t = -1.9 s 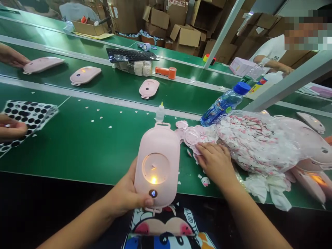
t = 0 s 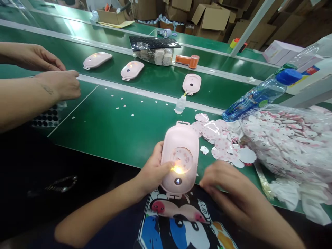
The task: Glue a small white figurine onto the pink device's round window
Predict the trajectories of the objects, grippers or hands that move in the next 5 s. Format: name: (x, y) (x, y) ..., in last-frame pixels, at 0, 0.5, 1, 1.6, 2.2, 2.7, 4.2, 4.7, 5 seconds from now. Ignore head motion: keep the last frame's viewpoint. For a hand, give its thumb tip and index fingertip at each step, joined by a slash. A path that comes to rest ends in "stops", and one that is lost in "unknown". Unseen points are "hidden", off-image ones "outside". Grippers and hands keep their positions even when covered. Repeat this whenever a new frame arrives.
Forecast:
pink oval device with lit round window: (179, 158) (178, 152) (161, 151) (158, 154) (167, 156) (172, 157) (179, 157) (180, 154) (180, 154)
small clear glue bottle with yellow nozzle: (181, 104) (181, 104) (181, 104) (197, 128) (204, 169) (222, 178) (230, 185) stops
round pink patterned disc: (182, 159) (179, 158) (161, 152) (159, 157) (169, 160) (175, 163) (180, 173) (180, 169) (180, 169)
left hand: (177, 156)/(170, 145) (176, 154)/(165, 140) (161, 148)/(154, 142) (158, 152)/(150, 144) (165, 157)/(157, 146) (171, 159)/(163, 146) (190, 170)/(165, 152) (194, 168)/(165, 149) (194, 166)/(166, 151)
right hand: (210, 185)/(204, 187) (185, 159)/(199, 130) (186, 127)/(203, 101) (188, 137)/(195, 119) (198, 179)/(201, 157) (222, 181)/(221, 169) (232, 186)/(230, 174) (231, 188)/(229, 177) (230, 189)/(228, 177)

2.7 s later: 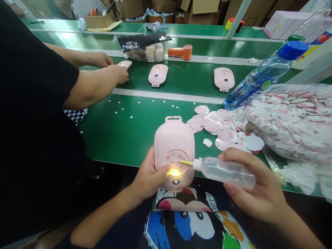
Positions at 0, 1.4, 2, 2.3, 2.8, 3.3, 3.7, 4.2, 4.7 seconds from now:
pink oval device with lit round window: (174, 154) (179, 155) (179, 152) (179, 152) (167, 151) (170, 153) stops
small clear glue bottle with yellow nozzle: (224, 172) (233, 179) (233, 179) (231, 179) (246, 127) (186, 111) stops
round pink patterned disc: (177, 160) (181, 171) (181, 167) (180, 167) (169, 159) (172, 158) (173, 159) (176, 160) (174, 162)
left hand: (173, 157)/(164, 144) (189, 167)/(166, 151) (192, 166)/(166, 148) (192, 164)/(167, 150) (167, 156)/(155, 147) (188, 152)/(155, 143) (193, 156)/(156, 142) (201, 157)/(159, 144) (182, 153)/(151, 146)
right hand: (226, 175)/(223, 162) (236, 179)/(232, 167) (235, 181)/(231, 170) (234, 182)/(230, 171) (235, 138)/(231, 119) (190, 124)/(197, 98) (258, 131)/(246, 131) (255, 133)/(251, 132) (214, 156)/(210, 150)

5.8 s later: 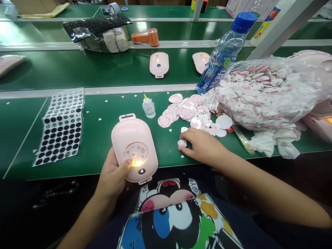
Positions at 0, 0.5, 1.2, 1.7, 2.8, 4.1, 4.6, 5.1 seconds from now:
pink oval device with lit round window: (134, 149) (135, 149) (134, 145) (134, 147) (134, 150) (155, 159) (158, 161) (155, 162)
round pink patterned disc: (136, 152) (137, 152) (133, 148) (133, 149) (135, 151) (158, 160) (160, 159) (157, 161)
small white cat figurine: (182, 144) (182, 141) (180, 140) (180, 140) (184, 137) (155, 163) stops
left hand: (134, 153)/(126, 144) (134, 151)/(127, 142) (135, 152)/(127, 143) (134, 150)/(126, 139) (138, 147)/(125, 141) (150, 162)/(143, 146) (155, 162)/(148, 147) (153, 156)/(148, 146)
right hand: (182, 148)/(182, 141) (189, 143)/(180, 127) (250, 175)/(246, 169) (230, 170)/(230, 165) (187, 135)/(181, 130) (166, 167)/(152, 166) (167, 167)/(158, 165) (171, 167)/(163, 151)

